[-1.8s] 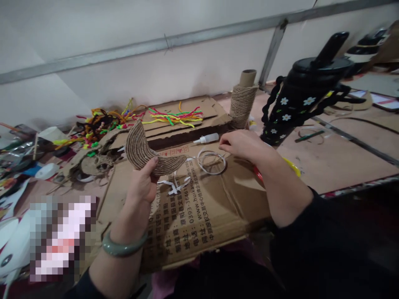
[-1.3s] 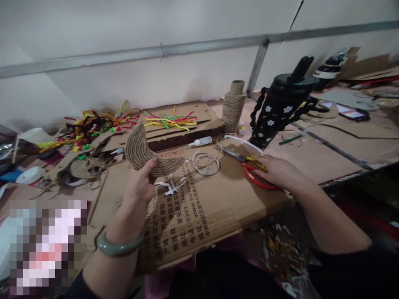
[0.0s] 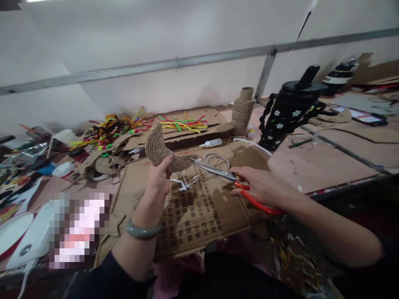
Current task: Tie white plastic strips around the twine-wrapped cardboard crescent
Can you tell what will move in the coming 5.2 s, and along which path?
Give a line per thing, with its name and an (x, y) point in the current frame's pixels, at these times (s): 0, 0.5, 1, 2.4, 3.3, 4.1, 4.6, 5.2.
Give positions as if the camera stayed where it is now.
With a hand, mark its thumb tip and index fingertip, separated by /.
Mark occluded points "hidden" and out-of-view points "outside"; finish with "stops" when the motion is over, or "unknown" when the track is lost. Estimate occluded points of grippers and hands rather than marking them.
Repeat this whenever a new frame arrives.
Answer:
twine-wrapped cardboard crescent: (161, 155) (163, 156) (164, 156) (161, 156) (171, 159) (174, 160) (175, 160) (172, 160)
scissors with red and yellow handles: (238, 183) (233, 179) (227, 178) (234, 168) (224, 182) stops
left hand: (172, 156)/(168, 154) (175, 157)/(169, 154) (176, 157)/(170, 154) (171, 156)/(167, 153) (182, 158)/(177, 155) (186, 159)/(179, 157) (185, 160)/(180, 157) (181, 157)/(178, 156)
right hand: (232, 190)/(228, 172) (226, 186)/(225, 168) (219, 186)/(220, 170) (225, 174)/(225, 160) (188, 161)/(190, 165) (190, 158)/(200, 164) (190, 159)/(195, 165) (189, 164)/(184, 161)

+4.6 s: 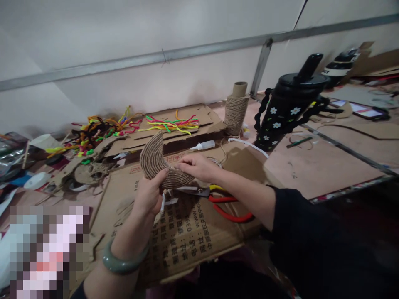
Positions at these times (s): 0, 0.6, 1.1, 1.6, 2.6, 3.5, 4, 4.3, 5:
twine-wrapped cardboard crescent: (159, 169) (155, 169) (155, 169) (173, 173) (145, 166) (156, 172) (160, 175) (161, 175) (164, 174)
left hand: (170, 169)/(165, 165) (165, 166)/(163, 163) (166, 167)/(164, 164) (183, 175)/(183, 170) (152, 163)/(150, 161) (157, 163)/(158, 161) (167, 168)/(165, 165) (170, 169)/(167, 166) (171, 170)/(168, 168)
right hand: (177, 166)/(183, 173) (175, 173)/(170, 170) (174, 173)/(169, 171) (176, 163)/(183, 168) unknown

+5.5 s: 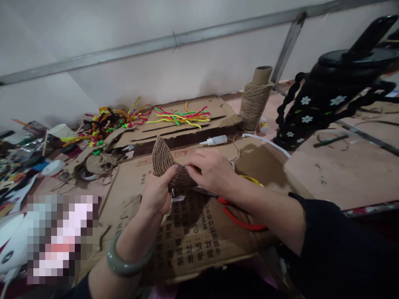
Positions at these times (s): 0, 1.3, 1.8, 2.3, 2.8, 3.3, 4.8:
twine-wrapped cardboard crescent: (168, 169) (169, 169) (170, 170) (172, 172) (173, 173) (174, 174) (175, 175)
left hand: (179, 165)/(176, 164) (180, 166)/(177, 165) (182, 167)/(177, 164) (182, 168)/(176, 165) (184, 170)/(178, 168) (186, 171)/(181, 169) (187, 172)/(182, 168)
right hand: (187, 165)/(187, 168) (185, 167)/(184, 169) (185, 170)/(184, 171) (190, 171)/(188, 173) (194, 173)/(191, 176) (191, 175)/(191, 179) (190, 177)/(192, 181)

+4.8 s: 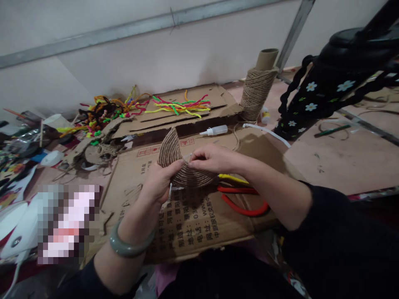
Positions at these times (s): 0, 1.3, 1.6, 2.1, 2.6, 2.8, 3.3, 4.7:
twine-wrapped cardboard crescent: (175, 164) (165, 156) (162, 152) (174, 159) (152, 150) (141, 147) (140, 145) (145, 146)
scissors with red and yellow handles: (224, 184) (224, 184) (224, 184) (224, 184) (224, 184) (224, 184) (222, 183) (219, 147)
left hand: (186, 161)/(181, 158) (171, 150)/(168, 149) (177, 153)/(174, 151) (186, 159)/(183, 154) (165, 149)/(162, 142) (154, 145)/(150, 138) (152, 143)/(147, 137) (160, 147)/(153, 144)
right hand: (190, 166)/(192, 171) (191, 155)/(197, 162) (188, 154)/(190, 160) (188, 156)/(191, 163) (188, 145)/(199, 157) (200, 138)/(202, 144) (235, 190)/(227, 181) (203, 157)/(202, 140)

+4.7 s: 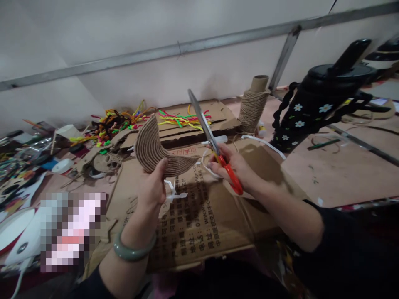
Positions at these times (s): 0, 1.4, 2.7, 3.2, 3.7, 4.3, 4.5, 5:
twine-wrapped cardboard crescent: (154, 156) (136, 156) (118, 160) (127, 160) (129, 159) stops
scissors with red and yellow handles: (220, 159) (223, 169) (221, 183) (215, 184) stops
left hand: (166, 157)/(161, 154) (142, 153)/(137, 150) (128, 159)/(129, 156) (138, 160)/(135, 158) (141, 159)/(141, 158) stops
right hand: (206, 167)/(204, 151) (216, 182)/(208, 164) (219, 195)/(208, 188) (210, 197)/(202, 190) (207, 195)/(199, 184) (204, 200)/(203, 190) (204, 200)/(204, 191) (204, 198)/(202, 185)

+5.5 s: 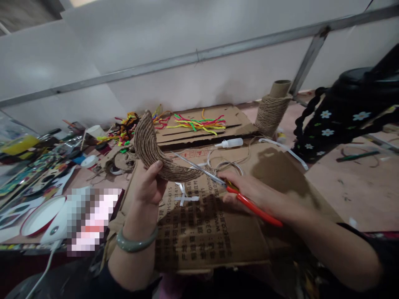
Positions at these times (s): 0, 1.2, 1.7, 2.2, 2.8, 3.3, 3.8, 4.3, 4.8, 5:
twine-wrapped cardboard crescent: (155, 160) (175, 163) (185, 166) (189, 169) (193, 169) (197, 170) (197, 172) (198, 172) (194, 170) (195, 171)
left hand: (163, 160)/(162, 157) (183, 162)/(178, 158) (194, 166)/(191, 163) (199, 169)/(195, 164) (202, 173)/(198, 167) (205, 176)/(203, 169) (207, 177)/(204, 170) (208, 177)/(205, 171) (204, 173)/(201, 168) (204, 174)/(202, 169)
right hand: (217, 198)/(213, 180) (226, 177)/(222, 172) (200, 170)/(204, 172) (206, 174)/(210, 178) (208, 181)/(211, 183) (201, 179)/(208, 179) (203, 173)/(208, 175) (203, 165)/(212, 174) (203, 176)/(209, 179) (203, 176)/(210, 180)

